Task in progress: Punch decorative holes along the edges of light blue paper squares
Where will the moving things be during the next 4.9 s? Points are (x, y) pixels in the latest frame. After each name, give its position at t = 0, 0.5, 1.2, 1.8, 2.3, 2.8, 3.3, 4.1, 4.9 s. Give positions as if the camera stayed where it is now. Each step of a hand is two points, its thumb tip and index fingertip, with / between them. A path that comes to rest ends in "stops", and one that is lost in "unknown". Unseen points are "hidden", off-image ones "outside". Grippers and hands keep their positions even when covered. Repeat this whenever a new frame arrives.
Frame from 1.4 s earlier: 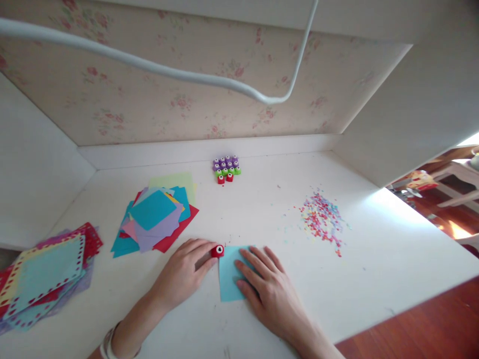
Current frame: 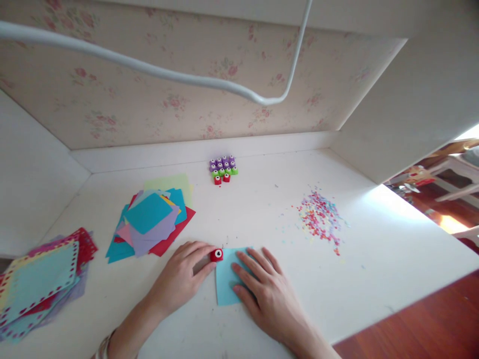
red craft punch: (217, 255) (218, 255) (218, 256) (197, 251) (233, 274) (284, 213) (278, 198) stops
red craft punch: (227, 178) (227, 178) (227, 178) (227, 178) (227, 178) (227, 178) (227, 178) (227, 178) (217, 256)
left hand: (214, 261)/(218, 250) (218, 250)/(222, 252) (220, 253)/(214, 259) (196, 252)/(199, 250) (228, 281)/(230, 258) (233, 302)/(241, 306) (230, 296)/(239, 298) (233, 310)/(243, 282) (205, 267)/(210, 247)
right hand: (238, 287)/(230, 268) (239, 290)/(230, 270) (238, 294)/(230, 273) (238, 292)/(230, 272) (238, 290)/(228, 269) (284, 212)/(284, 210) (281, 198)/(282, 194) (227, 187)/(225, 176) (215, 265)/(207, 247)

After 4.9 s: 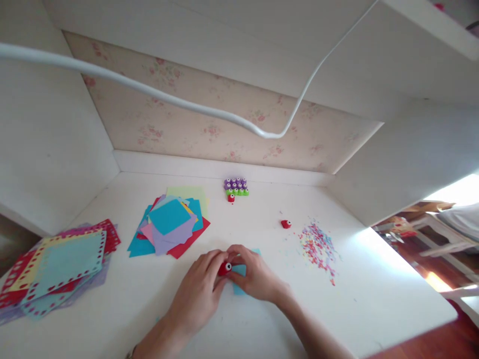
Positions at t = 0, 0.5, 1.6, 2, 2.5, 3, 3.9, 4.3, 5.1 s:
left hand: (223, 273)/(230, 255) (225, 272)/(232, 263) (225, 269)/(227, 257) (224, 268)/(226, 257) (225, 269)/(228, 257) (228, 272)/(230, 257) (227, 268)/(228, 259) (228, 269)/(230, 259) (233, 260)/(232, 265)
right hand: (232, 272)/(227, 254) (254, 260)/(253, 249) (251, 261)/(251, 250) (251, 261)/(250, 252) (249, 263)/(247, 255) (247, 270)/(245, 255) (245, 283)/(239, 266) stops

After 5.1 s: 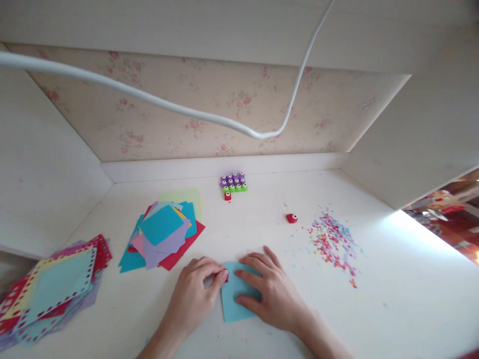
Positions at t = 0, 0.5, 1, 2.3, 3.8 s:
red craft punch: (225, 276) (225, 272) (204, 275) (299, 217) (299, 217)
red craft punch: (228, 196) (228, 196) (228, 196) (228, 196) (221, 273)
left hand: (225, 270)/(225, 276) (224, 270)/(222, 276) (204, 286)/(208, 271) (219, 287)/(226, 285) (214, 284)/(222, 272)
right hand: (238, 301)/(234, 276) (238, 306)/(234, 280) (239, 298)/(234, 274) (303, 208)/(296, 204) (237, 277)/(234, 250)

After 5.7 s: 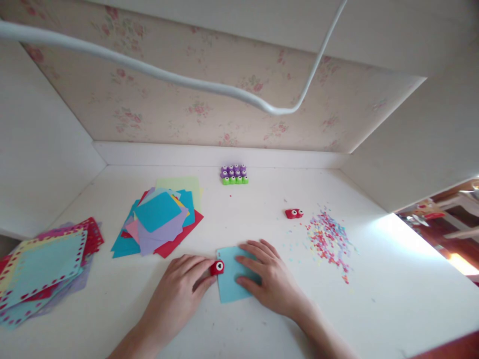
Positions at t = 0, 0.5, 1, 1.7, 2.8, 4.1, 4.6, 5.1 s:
red craft punch: (217, 267) (218, 267) (220, 267) (211, 271) (310, 212) (306, 213) stops
green craft punch: (225, 182) (225, 182) (225, 182) (225, 182) (225, 182) (226, 183) (219, 190) (210, 271)
left hand: (216, 276)/(218, 264) (215, 277)/(217, 262) (220, 264)/(220, 265) (211, 263)/(211, 269) (217, 283)/(219, 268) (222, 299)/(231, 302) (219, 293)/(231, 293) (209, 276)/(214, 257)
right hand: (240, 282)/(235, 260) (239, 281)/(233, 262) (239, 282)/(233, 261) (240, 285)/(235, 266) (314, 212)/(310, 209) (225, 182)/(224, 178) (221, 191)/(218, 188) (219, 277)/(210, 261)

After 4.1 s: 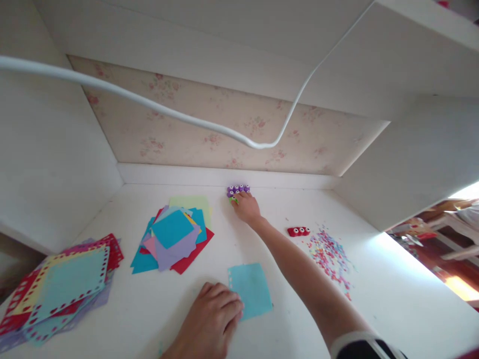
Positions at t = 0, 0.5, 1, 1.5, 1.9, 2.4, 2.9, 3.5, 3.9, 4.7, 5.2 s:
light blue paper square: (251, 290) (251, 290) (251, 290) (256, 279) (255, 279) (252, 285) (248, 285) (248, 283) (248, 284) (249, 290) (253, 288)
green craft punch: (234, 201) (229, 209) (227, 285) (232, 281) (232, 281) (234, 285) (234, 285) (233, 282) (235, 285) (212, 287) (244, 293)
left hand: (239, 311)/(248, 315) (236, 306)/(246, 307) (225, 290)/(229, 271) (228, 287)/(232, 276) (228, 288)/(232, 276) (232, 290)/(237, 276) (230, 293)/(233, 280) (235, 286)/(234, 275) (234, 278)/(234, 284) (210, 287)/(211, 280) (238, 298)/(238, 272)
right hand: (234, 201)/(233, 197) (231, 209)/(228, 206) (235, 290)/(227, 274) (260, 273)/(257, 261) (257, 273)/(257, 256) (254, 278)/(255, 257) (253, 292)/(247, 277) (253, 292)/(246, 276) (253, 293)/(246, 276) (254, 296)/(248, 279) (251, 304)/(239, 291)

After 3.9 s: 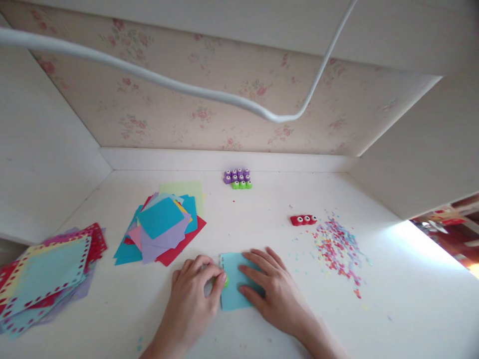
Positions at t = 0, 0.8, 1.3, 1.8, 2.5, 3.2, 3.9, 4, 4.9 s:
light blue paper square: (238, 280) (238, 287) (242, 286) (242, 286) (242, 286) (245, 281) (254, 271) (250, 272) (246, 270)
green craft punch: (224, 280) (197, 282) (228, 297) (277, 247) (312, 211) stops
green craft punch: (236, 185) (236, 185) (236, 185) (236, 185) (236, 185) (236, 185) (214, 244) (214, 254) (217, 268)
left hand: (222, 274)/(223, 279) (193, 283)/(197, 274) (221, 299)/(223, 270) (223, 295)/(227, 290) (224, 276)/(228, 278) (238, 197)/(241, 186) (212, 242)/(220, 231) (212, 258)/(217, 245) (214, 274)/(218, 261)
right hand: (243, 290)/(237, 271) (243, 294)/(238, 274) (232, 312)/(219, 296) unknown

